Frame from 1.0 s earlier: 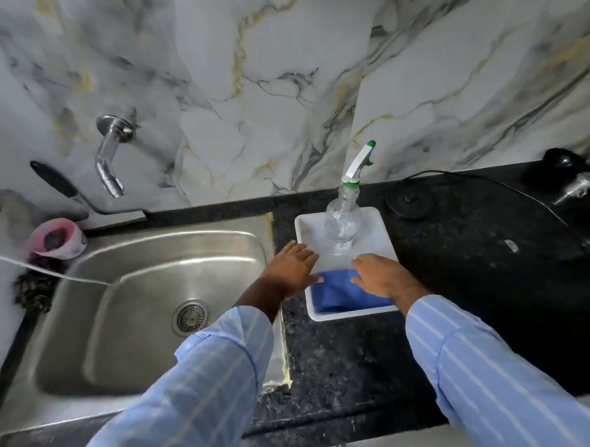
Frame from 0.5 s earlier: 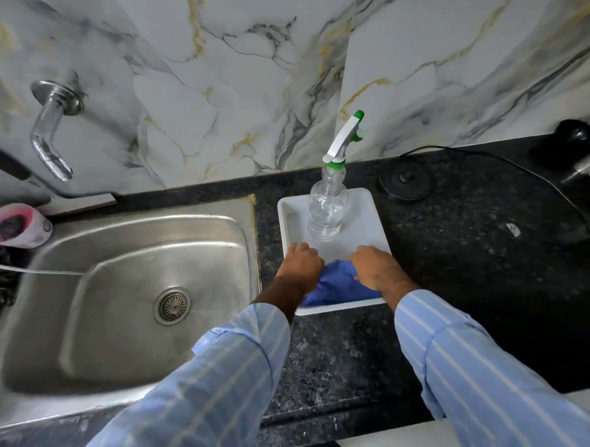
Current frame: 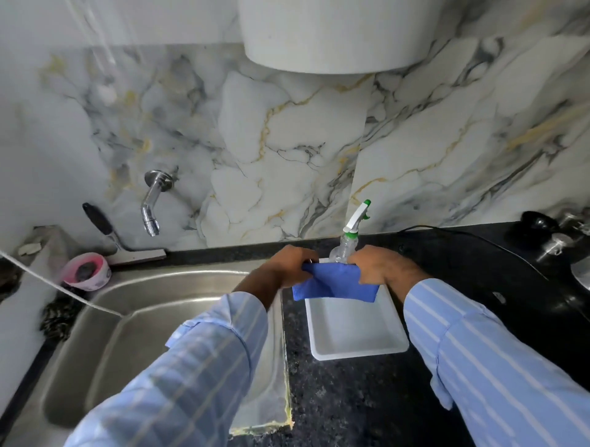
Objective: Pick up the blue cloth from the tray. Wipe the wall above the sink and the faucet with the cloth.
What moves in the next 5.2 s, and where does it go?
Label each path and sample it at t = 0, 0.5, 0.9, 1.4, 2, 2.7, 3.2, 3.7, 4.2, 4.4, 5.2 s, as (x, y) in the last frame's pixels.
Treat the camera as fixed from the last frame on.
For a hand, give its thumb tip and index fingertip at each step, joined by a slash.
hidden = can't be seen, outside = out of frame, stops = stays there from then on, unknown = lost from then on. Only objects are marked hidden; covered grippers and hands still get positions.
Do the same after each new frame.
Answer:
blue cloth: (336, 281) (238, 192) (158, 171) (166, 183) (169, 185) (174, 184) (169, 185) (164, 190) (158, 215) stops
left hand: (304, 273)/(314, 268) (200, 187)/(202, 174) (125, 166)/(111, 156) (161, 185)/(139, 181) (168, 187)/(168, 196) (174, 195)/(168, 199) (173, 184)/(172, 192) (166, 192)/(164, 202) (163, 218)/(151, 211) (166, 225)/(151, 216) (164, 218)/(156, 226)
right hand: (357, 276)/(355, 270) (273, 187)/(275, 185) (195, 168)/(202, 162) (186, 174)/(194, 170) (162, 96)/(148, 61) stops

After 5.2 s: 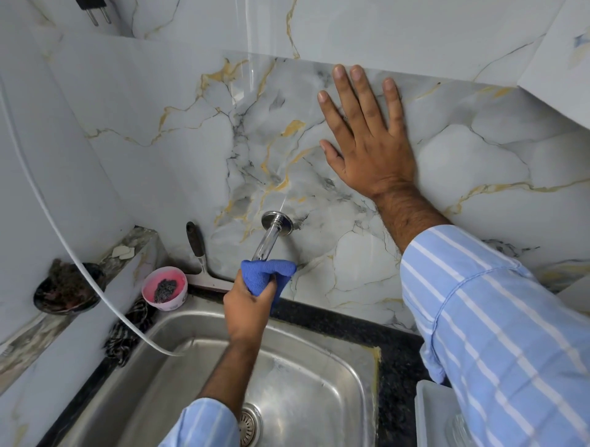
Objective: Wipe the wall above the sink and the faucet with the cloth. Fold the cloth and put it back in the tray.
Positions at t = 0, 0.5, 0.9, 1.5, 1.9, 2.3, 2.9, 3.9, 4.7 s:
blue cloth: (267, 275) (268, 280) (269, 271) (285, 242) (272, 260) (271, 289) (263, 339) (362, 409) outside
left hand: (272, 278)/(258, 283) (272, 277)/(262, 266) (279, 274)/(260, 264) (287, 260)/(283, 255) (272, 259)/(261, 259) (270, 292)/(252, 272) (257, 335)/(240, 319) (331, 421)/(313, 376) outside
right hand: (330, 135)/(333, 87) (329, 135)/(335, 86) (330, 134)/(334, 86) (328, 135)/(334, 86) (328, 134)/(334, 85) (329, 134)/(333, 86) (307, 172)/(311, 138) (412, 380)/(420, 379) outside

